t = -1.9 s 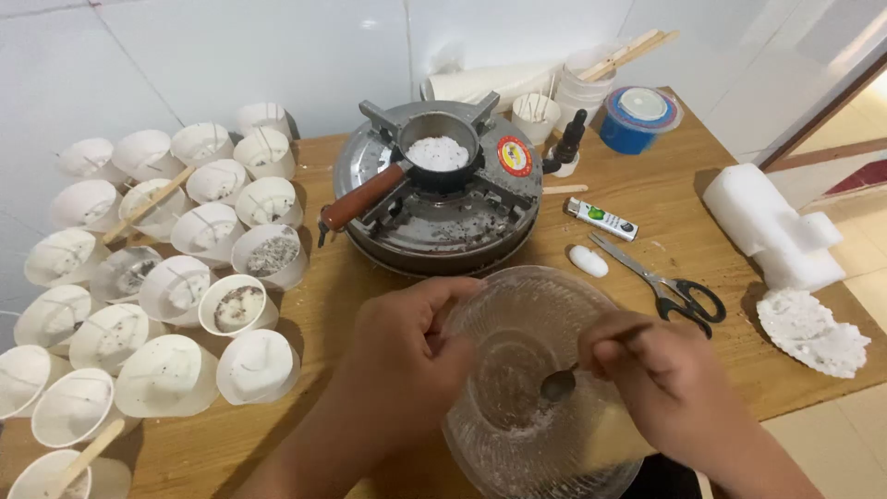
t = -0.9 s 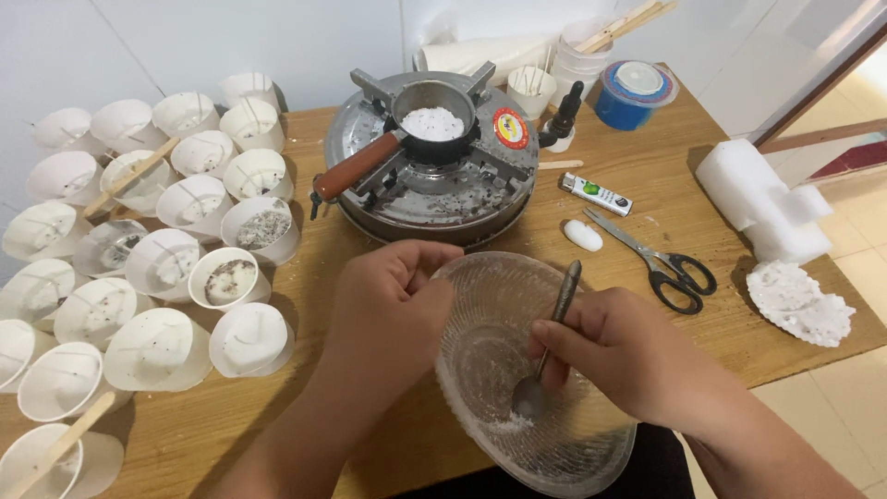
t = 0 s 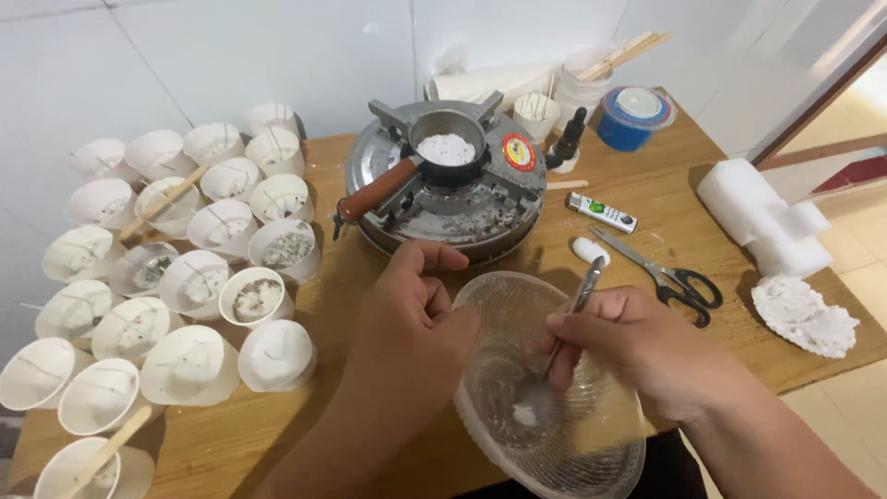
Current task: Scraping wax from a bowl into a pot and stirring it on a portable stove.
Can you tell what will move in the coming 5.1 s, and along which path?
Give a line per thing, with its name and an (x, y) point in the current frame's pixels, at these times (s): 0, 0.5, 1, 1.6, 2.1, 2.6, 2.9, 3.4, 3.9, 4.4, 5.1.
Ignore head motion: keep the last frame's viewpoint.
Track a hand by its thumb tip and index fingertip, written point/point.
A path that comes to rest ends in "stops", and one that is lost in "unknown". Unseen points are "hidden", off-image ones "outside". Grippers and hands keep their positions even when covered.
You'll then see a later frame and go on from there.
clear ribbed bowl: (547, 385) (527, 338) (520, 315) (526, 277) (522, 283) stops
metal spoon: (560, 344) (616, 212) (514, 33) (490, 50) (506, 57) (516, 52) (498, 48) (474, 104) (479, 87) (479, 94) (479, 82)
left hand: (461, 312)/(462, 276) (446, 325)/(442, 276) (460, 261)/(424, 257) (459, 251)/(437, 263) (459, 221)/(445, 217) (418, 198)/(403, 177) (403, 182)/(378, 144) (382, 199)/(376, 150) (370, 200)/(377, 160) (370, 202)/(384, 150) (362, 213)/(381, 154)
right hand: (547, 323)/(551, 372) (616, 186)/(615, 237) (513, 10)/(493, 46) (487, 54)/(481, 61) (524, 25)/(497, 58) (546, 56)/(512, 43) (538, 54)/(529, 52) (491, 109)/(488, 114) (504, 88)/(505, 89) (501, 90)/(530, 104) (505, 78)/(519, 88)

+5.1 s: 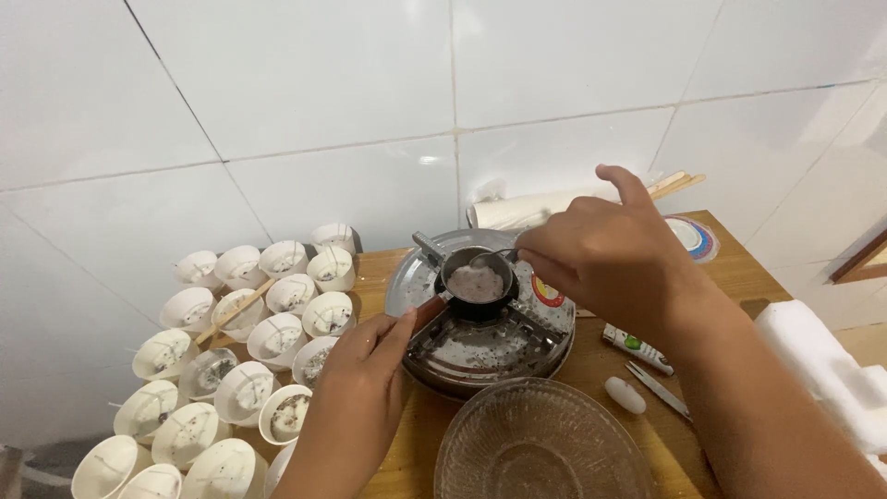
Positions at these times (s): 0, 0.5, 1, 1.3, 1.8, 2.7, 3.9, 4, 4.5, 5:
metal spoon: (504, 252) (505, 262) (510, 258) (503, 258) (509, 259) (498, 259) (495, 284) (490, 284) (483, 282) (493, 277)
right hand: (528, 251)/(542, 259) (523, 259)/(541, 264) (533, 261)/(540, 263) (523, 259)/(534, 262) (541, 246)/(526, 242) (520, 254)/(511, 262) (494, 285)/(497, 289) (487, 284)/(501, 293) (486, 283)/(498, 292) (497, 269)/(507, 279)

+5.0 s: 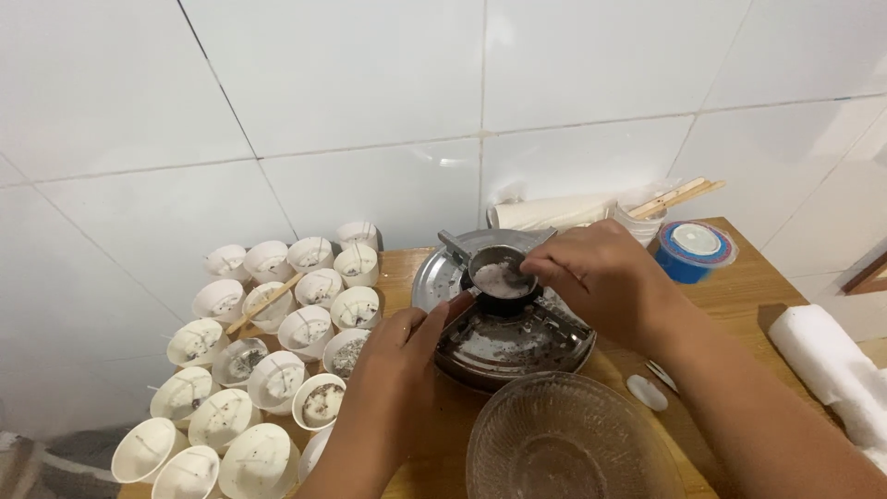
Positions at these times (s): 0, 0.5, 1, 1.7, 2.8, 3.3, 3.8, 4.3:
left hand: (421, 355)/(458, 299) (422, 363)/(446, 301) (432, 371)/(446, 300) (460, 375)/(466, 298) (434, 344)/(443, 304) (434, 345)/(443, 304) (436, 342)/(441, 305) (433, 349)/(443, 304)
right hand: (529, 262)/(537, 273) (541, 257)/(544, 266) (532, 272)/(528, 279) (540, 260)/(536, 270) (557, 238)/(545, 256) (553, 243)/(547, 260) (552, 234)/(541, 252) (553, 223)/(540, 249)

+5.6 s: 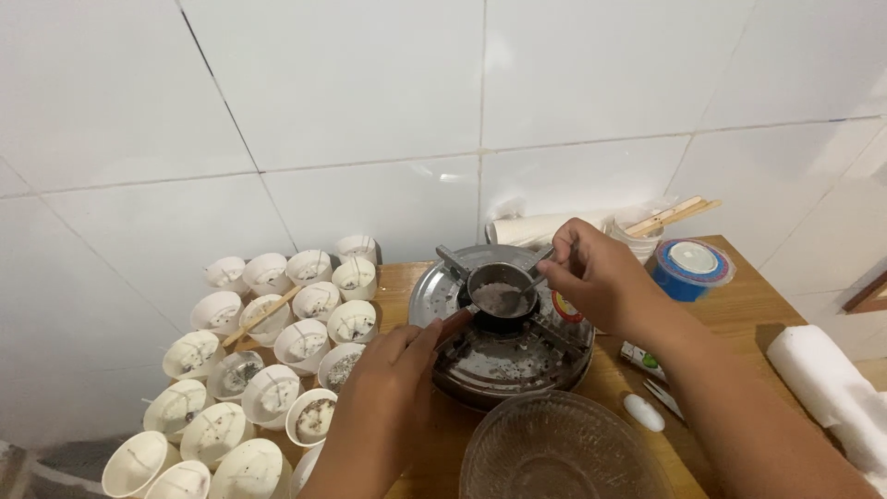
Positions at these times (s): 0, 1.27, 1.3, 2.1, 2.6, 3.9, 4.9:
metal spoon: (534, 281) (520, 303) (520, 303) (520, 299) (519, 299) (532, 286) (522, 291)
right hand: (544, 267)/(564, 267) (538, 295)/(530, 303) (537, 299)/(530, 307) (552, 305)/(524, 308) (536, 308)/(524, 310) (545, 275)/(548, 289) (536, 282)/(536, 292)

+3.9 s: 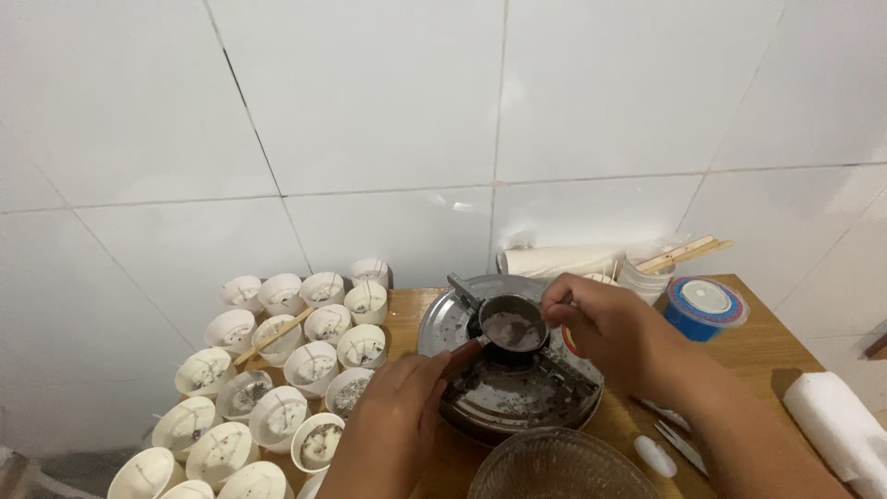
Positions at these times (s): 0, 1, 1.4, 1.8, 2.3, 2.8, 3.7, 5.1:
metal spoon: (541, 320) (530, 325) (525, 321) (526, 323) (522, 323) (530, 314) (511, 325) (529, 310)
right hand: (554, 311)/(557, 324) (545, 317)/(545, 327) (538, 319)/(538, 326) (536, 319)/(537, 325) (535, 323)/(531, 325) (580, 323)/(541, 320) (554, 338)/(516, 327) (560, 313)/(539, 308)

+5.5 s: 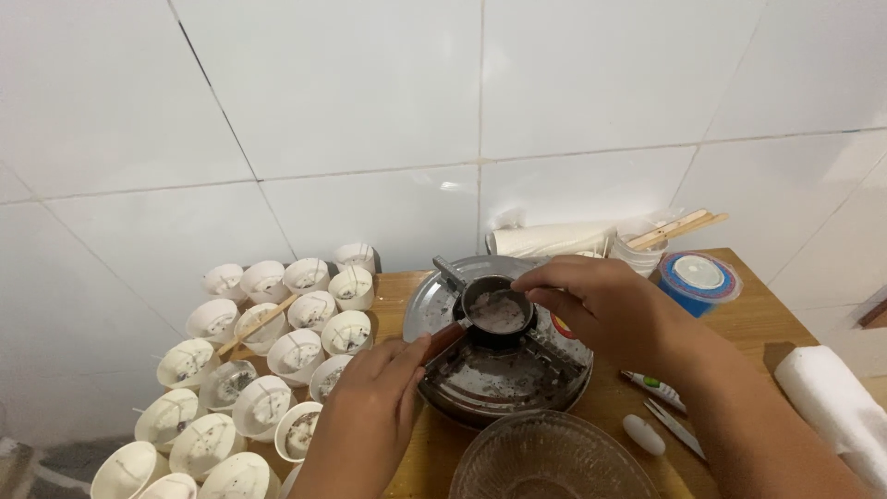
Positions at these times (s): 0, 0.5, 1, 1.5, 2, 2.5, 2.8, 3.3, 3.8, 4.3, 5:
metal spoon: (507, 291) (524, 287) (525, 307) (534, 317) (527, 315) (529, 323) (535, 320) (533, 322) (536, 324) (537, 327) (545, 320)
left hand: (418, 374)/(428, 338) (418, 375)/(430, 336) (421, 376)/(430, 328) (425, 378)/(435, 338) (422, 380)/(449, 329) (453, 413)/(454, 328) (472, 428)/(455, 330) (421, 387)/(437, 337) (413, 390)/(454, 332) (478, 430)/(459, 334) (419, 384)/(442, 338)
right hand: (539, 297)/(517, 287) (545, 272)/(522, 281) (564, 302)/(543, 301) (554, 322)/(539, 310) (551, 327)/(538, 313) (555, 327)/(539, 318) (568, 324)/(544, 316) (581, 321)/(550, 319) (576, 321)/(552, 323) (561, 327)/(552, 323) (596, 316)/(564, 314)

